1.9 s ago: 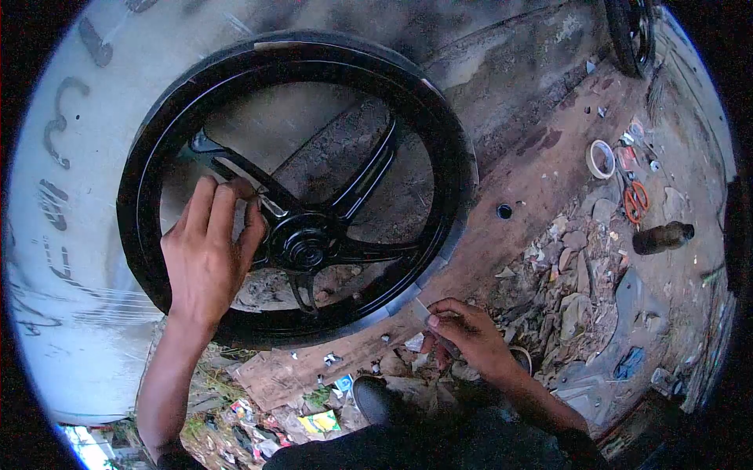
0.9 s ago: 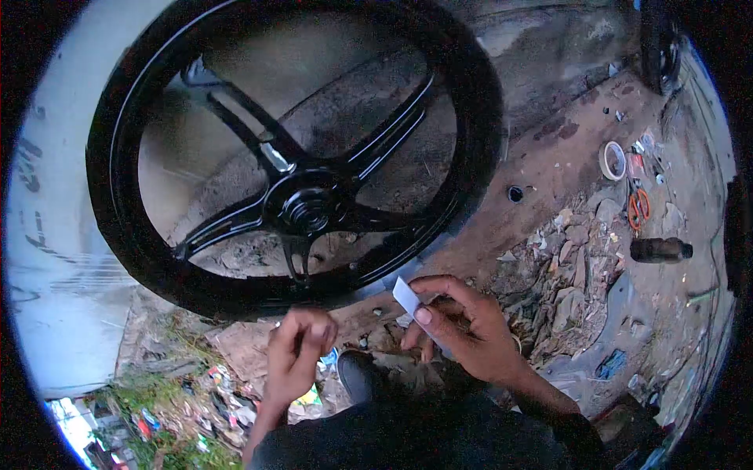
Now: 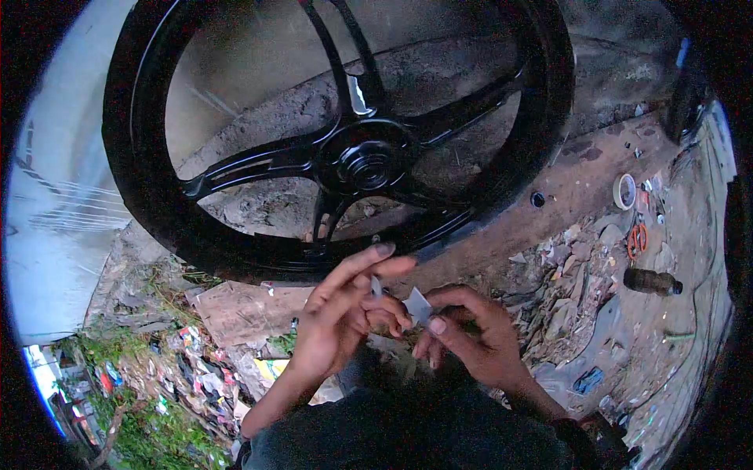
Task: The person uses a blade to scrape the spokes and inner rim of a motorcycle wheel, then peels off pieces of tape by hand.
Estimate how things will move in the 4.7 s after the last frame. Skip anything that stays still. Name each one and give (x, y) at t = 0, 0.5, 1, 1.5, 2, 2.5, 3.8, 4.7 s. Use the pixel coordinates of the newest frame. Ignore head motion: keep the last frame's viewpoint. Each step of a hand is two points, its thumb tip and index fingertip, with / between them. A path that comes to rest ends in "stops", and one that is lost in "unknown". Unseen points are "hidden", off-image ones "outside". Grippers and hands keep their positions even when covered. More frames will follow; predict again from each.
metal cutter blade: (426, 315) (417, 320) (430, 212) (396, 167) (395, 163) (396, 160) (401, 158) (394, 164)
left hand: (353, 271)/(388, 257) (405, 305)/(391, 293) (353, 328)/(345, 300) (351, 350)/(348, 326) (314, 268)/(317, 238) (339, 155)/(349, 103) (344, 157)/(356, 102) (332, 166)/(342, 100)
right hand: (434, 323)/(425, 304) (424, 328)/(414, 308) (427, 191)/(423, 197) (384, 137)/(390, 152) (387, 135)/(385, 152) (395, 130)/(381, 151) (399, 128)/(383, 143) (394, 131)/(376, 141)

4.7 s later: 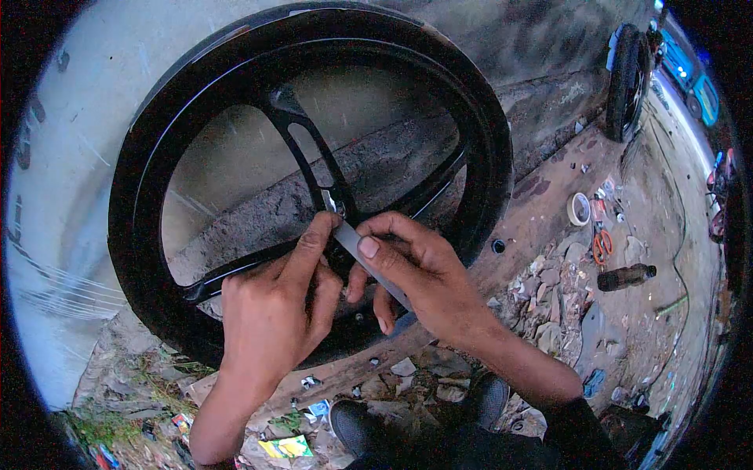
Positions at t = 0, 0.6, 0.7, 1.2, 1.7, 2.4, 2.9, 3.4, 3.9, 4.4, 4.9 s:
metal cutter blade: (372, 264) (370, 267) (370, 268) (369, 271) (368, 278) (389, 397) (414, 393) (460, 345) (512, 284) (540, 200) (525, 184)
paint-covered tape scrap: (332, 203) (334, 205) (334, 205) (332, 206) (332, 211) (367, 382) (368, 368) (326, 382) hidden hidden hidden
left hand: (320, 271)/(321, 215) (317, 276)/(317, 218) (317, 277)/(316, 219) (315, 281)/(315, 218) (314, 285)/(314, 226) (369, 375)/(342, 352) (373, 365)/(360, 373) (338, 387)/(342, 386) (310, 406)/(298, 394) (297, 416)/(281, 406) (209, 405)/(220, 401)
right hand: (368, 240)/(353, 245) (366, 242)/(351, 249) (366, 244)/(352, 248) (365, 246)/(349, 250) (365, 253)/(348, 256) (402, 402)/(392, 395) (422, 397)/(416, 391) (468, 355)/(466, 346) (514, 284)/(511, 278) (537, 194)/(520, 191) (519, 184)/(503, 181)

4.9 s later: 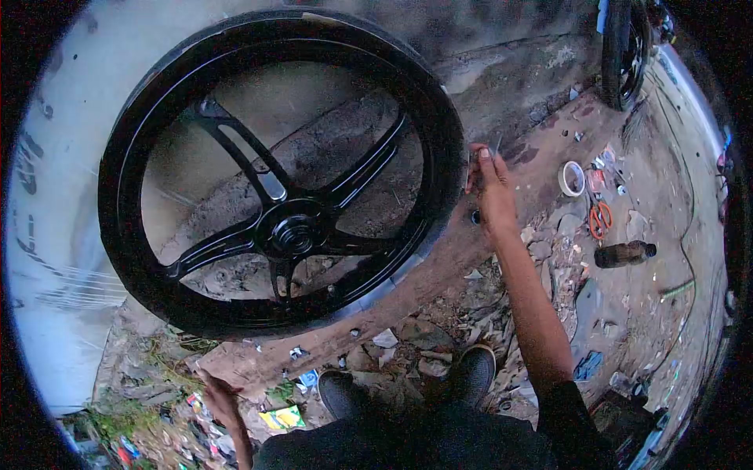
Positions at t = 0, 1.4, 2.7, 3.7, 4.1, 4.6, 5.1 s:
black motorcycle wheel: (289, 216) (321, 221) (303, 212) stops
metal cutter blade: (493, 150) outside hidden (407, 336) (389, 340) (380, 340) (390, 353)
left hand: (205, 375)/(216, 372) (242, 340)/(237, 331) (263, 335)/(263, 327) (401, 341)/(404, 339) (385, 347)/(384, 341) (392, 356)/(386, 339) (407, 359)/(404, 354)
right hand: (484, 151)/(470, 148) (475, 3)/outside outside (406, 353)/(403, 314) (498, 233)/(503, 220) (492, 218)/(498, 207) (500, 214)/(500, 208)

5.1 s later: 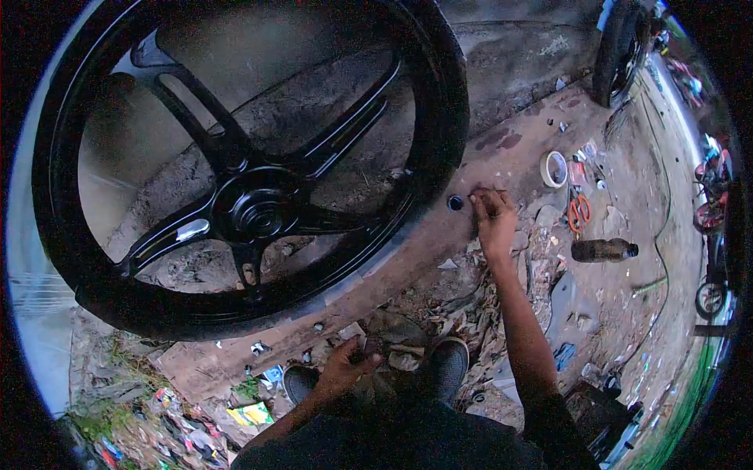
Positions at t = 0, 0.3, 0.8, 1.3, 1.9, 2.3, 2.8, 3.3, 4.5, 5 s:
metal cutter blade: (359, 350) (368, 341) (395, 315) (395, 304) (385, 315) (353, 332) hidden hidden hidden hidden
small thin stick: hidden (479, 195) (480, 251) (426, 308) (415, 315) (476, 220) (462, 205) hidden (186, 248) (186, 246)
left hand: (378, 357)/(374, 350) (387, 351)/(378, 339) (416, 322)/(406, 307) (421, 313)/(409, 293) (408, 321)/(402, 307) (373, 334)/(367, 334) (311, 370)/(315, 367) (314, 371)/(316, 369) (326, 377)/(318, 372) (323, 378)/(315, 368)
right hand: (480, 201)/(480, 195) (488, 198)/(492, 195) (487, 260)/(488, 249) (436, 312)/(437, 299) (424, 322)/(428, 310) (485, 235)/(490, 226) (474, 216)/(475, 206) (480, 216)/(484, 204) (203, 262)/(190, 247) (202, 255)/(190, 242)

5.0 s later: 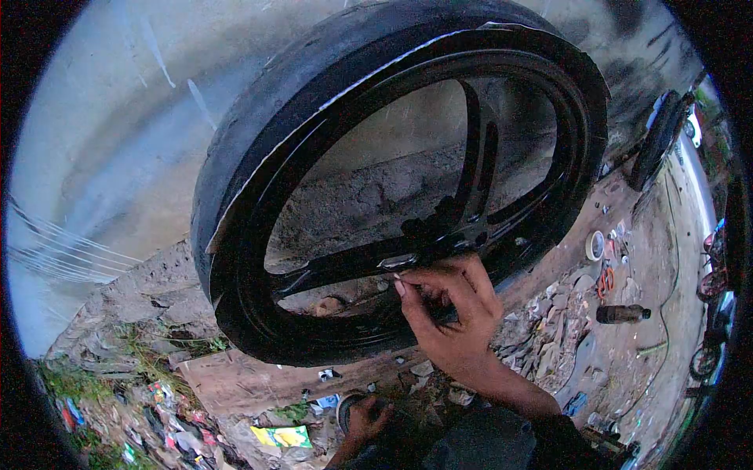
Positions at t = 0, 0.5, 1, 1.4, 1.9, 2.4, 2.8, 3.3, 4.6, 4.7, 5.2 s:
small thin stick: (394, 276) (394, 276) (391, 274) (394, 273) (399, 271) (401, 274) (403, 271) (411, 270) (416, 269) (421, 271) (570, 295)
right hand: (409, 287)/(413, 274) (410, 289)/(415, 278) (407, 289)/(411, 276) (409, 289)/(415, 276) (412, 289)/(419, 275) (414, 291)/(422, 280) (413, 285)/(421, 276) (418, 288)/(428, 278) (422, 290)/(432, 281) (426, 291)/(438, 283) (572, 305)/(577, 304)

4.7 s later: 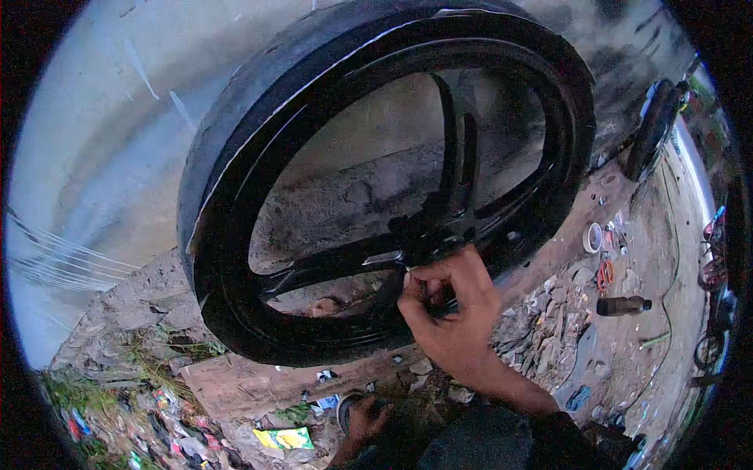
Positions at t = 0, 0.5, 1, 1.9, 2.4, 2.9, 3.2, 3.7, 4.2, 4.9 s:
small thin stick: (407, 268) (566, 289) (540, 266) hidden hidden (384, 278) (378, 274) stops
right hand: (413, 288)/(424, 280) (569, 298)/(574, 298) (543, 279)/(548, 271) (545, 276)/(550, 267) (520, 313)/(528, 313) (396, 290)/(403, 283) (388, 290)/(394, 281) stops

